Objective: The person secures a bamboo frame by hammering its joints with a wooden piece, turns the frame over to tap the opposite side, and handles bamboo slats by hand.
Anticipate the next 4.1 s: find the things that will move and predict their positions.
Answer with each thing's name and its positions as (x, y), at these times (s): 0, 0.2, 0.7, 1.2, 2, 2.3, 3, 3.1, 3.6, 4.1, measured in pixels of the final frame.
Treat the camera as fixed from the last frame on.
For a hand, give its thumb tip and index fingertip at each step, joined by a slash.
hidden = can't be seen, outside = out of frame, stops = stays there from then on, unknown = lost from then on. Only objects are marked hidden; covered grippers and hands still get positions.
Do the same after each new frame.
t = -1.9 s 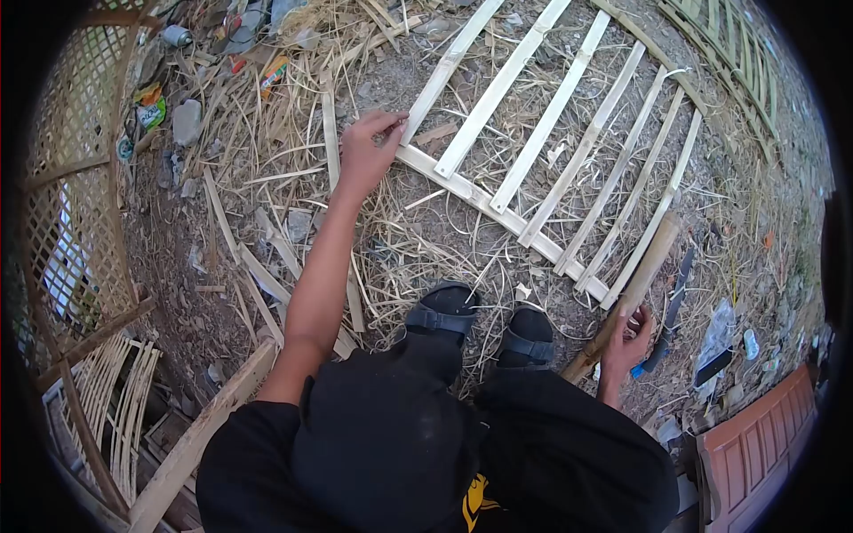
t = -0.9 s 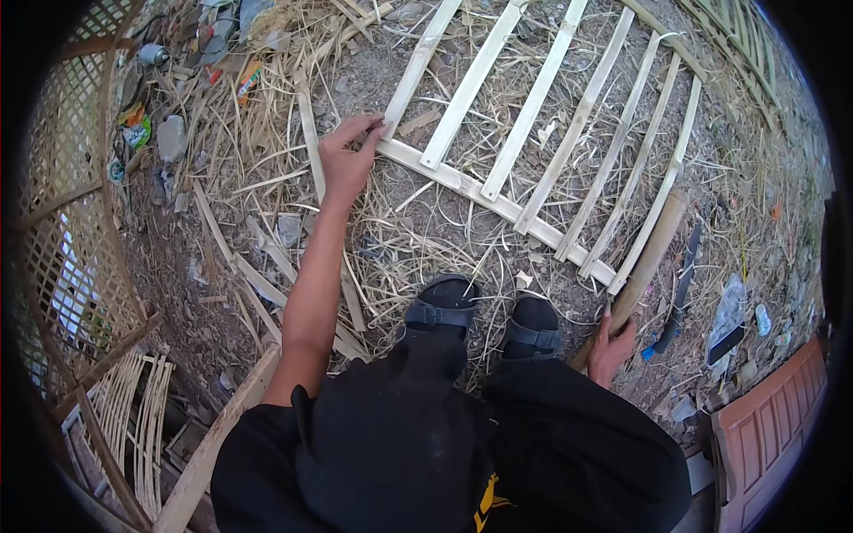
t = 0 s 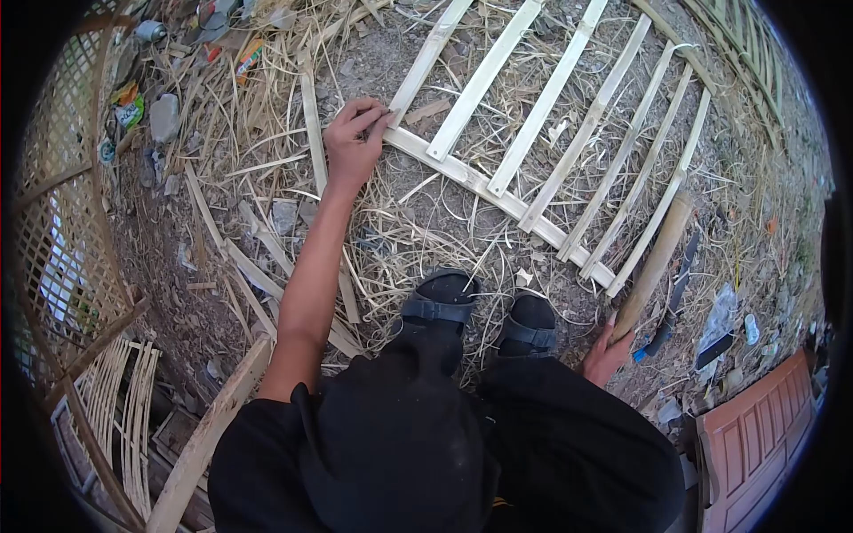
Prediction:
thick wooden stick: (648, 282) (666, 265) (465, 172) (466, 141) (449, 165) (443, 145) (442, 153) (451, 169) (452, 140) (447, 169)
right hand: (613, 318)/(623, 323) (629, 313)/(640, 314) (502, 266)/(516, 209) (492, 247)/(515, 186) (484, 255)/(497, 200) (482, 257)/(497, 202) (483, 255)/(502, 199) (486, 255)/(494, 200) (485, 253)/(505, 193) (485, 253)/(499, 197)

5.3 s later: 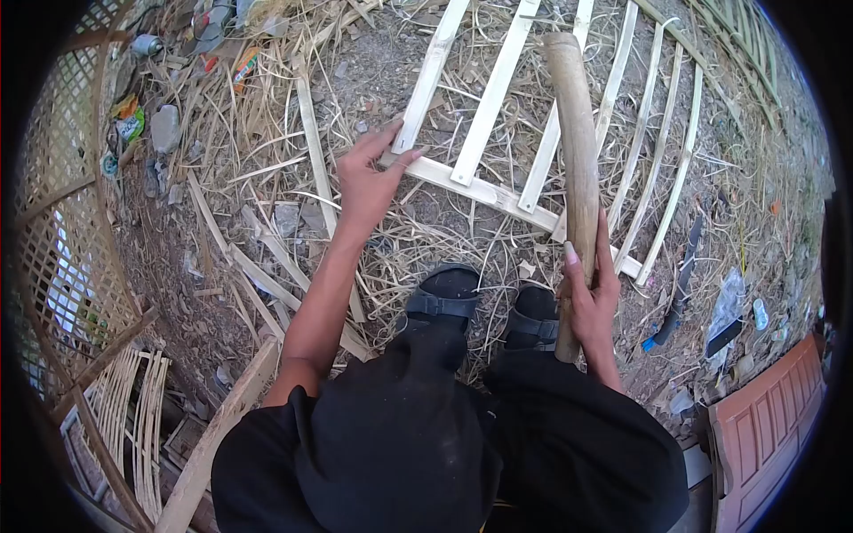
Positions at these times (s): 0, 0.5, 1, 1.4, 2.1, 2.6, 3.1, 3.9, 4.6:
thick wooden stick: (581, 187) (567, 198) (504, 134) (521, 126) (524, 127) (523, 127) (526, 192) (506, 227) (564, 206)
slatted bamboo frame: (580, 107) (610, 113) (603, 119) stops
left hand: (415, 157)/(398, 124) (475, 178)/(457, 137) (463, 145)/(460, 147) (459, 150)/(456, 149) (472, 132)/(458, 144) (474, 141)/(467, 140) (469, 140)/(463, 152) stops
right hand: (570, 253)/(601, 211) (549, 261)/(591, 217) (519, 210)/(550, 182) (521, 203)/(555, 177) (521, 204)/(556, 178) (521, 205)/(556, 177) (542, 288)/(568, 240) (552, 307)/(558, 272) (564, 303)/(588, 253)

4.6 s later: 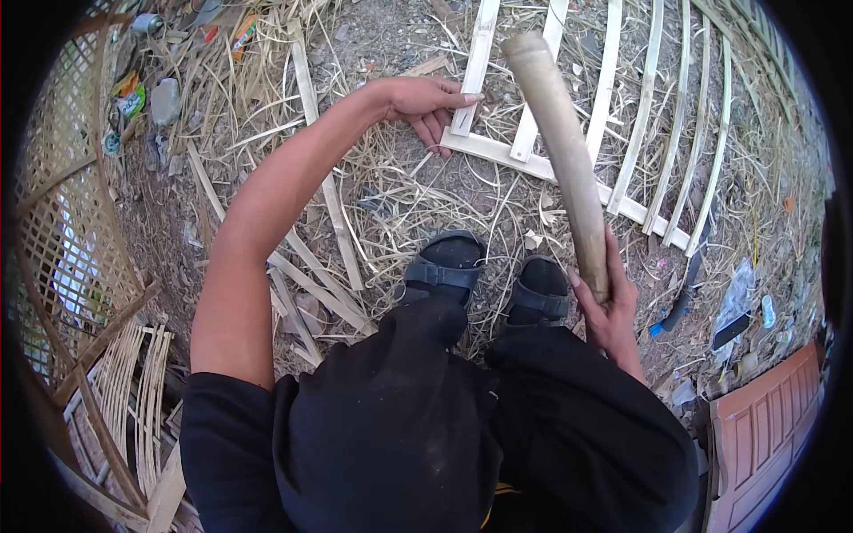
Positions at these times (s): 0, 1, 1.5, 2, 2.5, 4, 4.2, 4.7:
thick wooden stick: (574, 173) (571, 173) (555, 187) (613, 180) (557, 183) (551, 187) (637, 166) (575, 168)
left hand: (471, 99)/(466, 112) (466, 99)/(463, 114) (472, 98)/(464, 113) (476, 88)/(460, 116) (498, 13)/outside (502, 27)/outside (505, 32)/outside (501, 26)/outside
right hand: (572, 277)/(598, 224) (576, 283)/(600, 228) (576, 288)/(595, 233) (593, 277)/(628, 226) (559, 284)/(588, 232) (584, 280)/(598, 219) (597, 270)/(624, 214) (580, 283)/(609, 228)

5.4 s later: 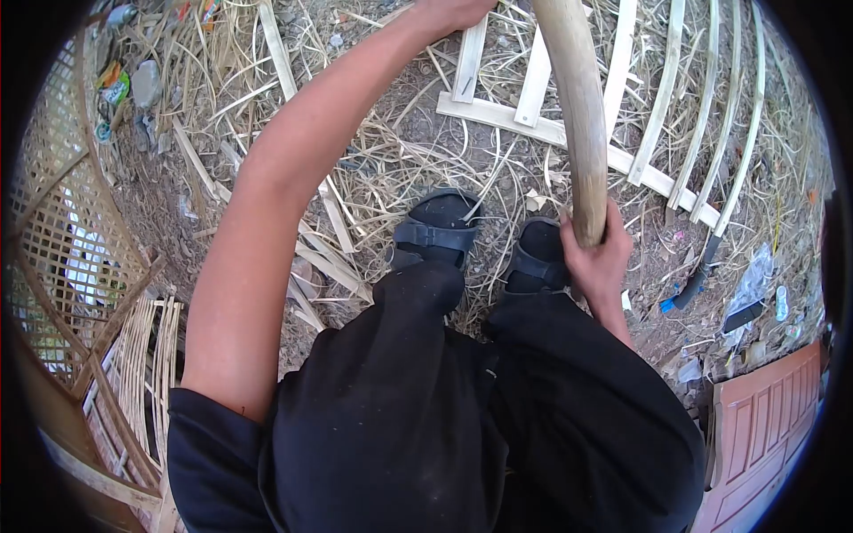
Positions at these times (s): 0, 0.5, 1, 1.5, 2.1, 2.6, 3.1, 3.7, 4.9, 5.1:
thick wooden stick: (584, 120) (566, 112) (573, 103) (575, 122) (552, 143) (527, 148) (623, 130) (558, 121) (564, 121) (553, 143)
right hand: (564, 216)/(588, 191) (559, 186)/(571, 158) (565, 190)/(572, 159) (567, 191)/(573, 160) (582, 255)/(601, 188) (584, 260)/(594, 215) (619, 234)/(633, 189) (608, 237)/(615, 199) (622, 243)/(613, 198) (625, 240)/(612, 203)

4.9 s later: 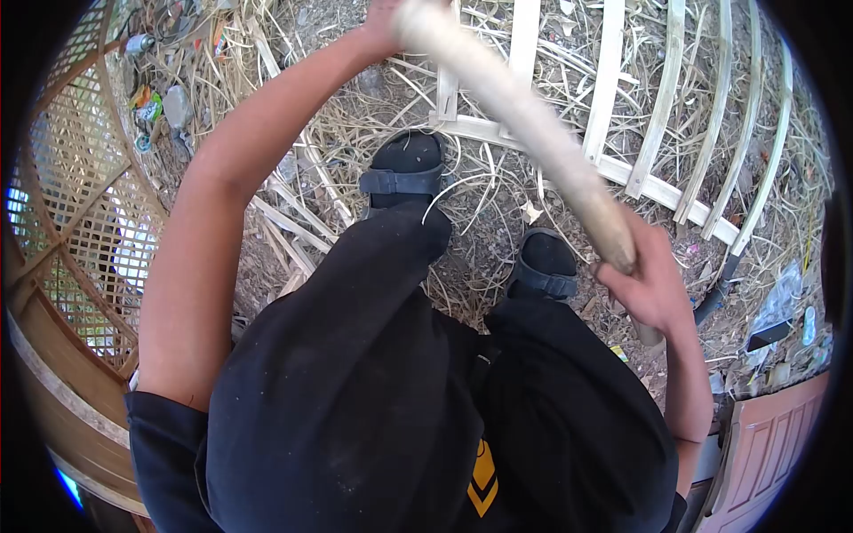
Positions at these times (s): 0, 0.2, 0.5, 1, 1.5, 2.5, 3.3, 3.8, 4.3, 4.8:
thick wooden stick: (544, 137) (540, 157) (621, 126) (528, 160) (524, 157) (530, 154) (607, 123) (496, 195) (512, 122) (660, 131)
right hand: (601, 267)/(599, 217) (610, 262)/(606, 218) (618, 246)/(633, 178) (589, 250)/(595, 204) (600, 256)/(594, 210) (586, 226)/(593, 206) (569, 229)/(584, 205) (556, 252)/(572, 234) (550, 240)/(571, 219) (604, 212)/(610, 219)

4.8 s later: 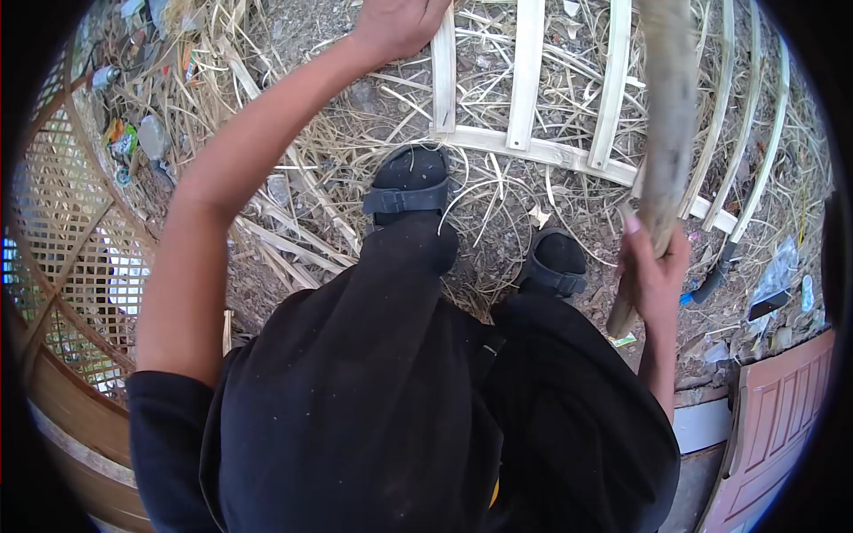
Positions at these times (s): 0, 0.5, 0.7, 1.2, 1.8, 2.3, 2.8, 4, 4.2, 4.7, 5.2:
thick wooden stick: (669, 140) (658, 185) (635, 183) (615, 170) (563, 159) (538, 150) (528, 167) (513, 163) (541, 165) (517, 161) (635, 148)
left hand: outside (453, 114)/(436, 114) (449, 119)/(436, 120) (454, 118)/(439, 125) outside outside outside outside outside outside outside
right hand: (618, 223)/(621, 226) (613, 239)/(613, 243) (600, 239)/(602, 233) (589, 244)/(595, 229) (578, 250)/(599, 218) (567, 261)/(590, 193) (562, 265)/(577, 193) (554, 266)/(571, 248) (549, 266)/(573, 248) (555, 261)/(574, 240) (591, 257)/(606, 236)

